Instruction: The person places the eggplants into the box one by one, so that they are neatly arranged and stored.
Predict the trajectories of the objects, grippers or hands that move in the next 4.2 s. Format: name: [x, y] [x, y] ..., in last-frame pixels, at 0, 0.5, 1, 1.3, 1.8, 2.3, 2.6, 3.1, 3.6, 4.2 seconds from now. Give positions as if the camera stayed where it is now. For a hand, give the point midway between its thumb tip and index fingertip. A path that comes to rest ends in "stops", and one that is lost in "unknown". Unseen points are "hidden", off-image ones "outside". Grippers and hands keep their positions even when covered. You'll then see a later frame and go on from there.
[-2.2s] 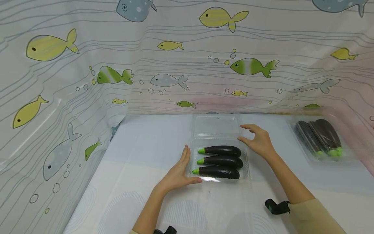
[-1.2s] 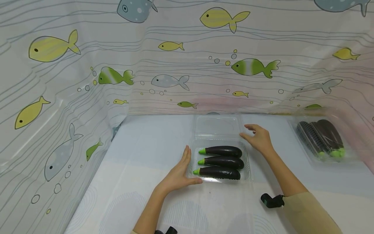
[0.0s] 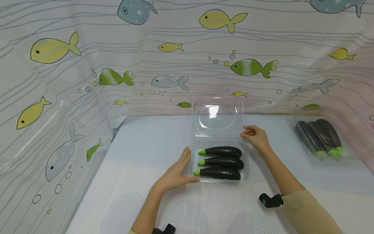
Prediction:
left hand: [191, 165] [188, 151] [186, 139] [185, 129] [188, 128] [188, 129] [187, 129] [187, 130] [185, 124] [184, 119]
right hand: [240, 131] [241, 131] [242, 131] [242, 131] [243, 132] [246, 126] stops

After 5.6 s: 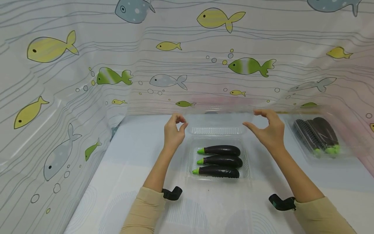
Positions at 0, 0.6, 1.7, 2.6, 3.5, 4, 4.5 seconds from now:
clear plastic clamshell box with eggplants: [219, 146] [219, 147] [218, 148] [217, 155] stops
left hand: [182, 122] [182, 124] [182, 124] [181, 166] [182, 176] [185, 176] [188, 166]
right hand: [248, 119] [247, 118] [251, 126] [251, 167] [249, 184] [250, 178] [251, 165]

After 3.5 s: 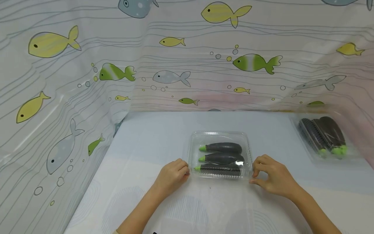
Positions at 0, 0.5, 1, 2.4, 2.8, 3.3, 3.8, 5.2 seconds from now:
left hand: [184, 173] [187, 174] [190, 163] [194, 165] stops
right hand: [252, 183] [252, 177] [254, 165] [293, 143] [305, 141] [316, 140] [323, 137] unknown

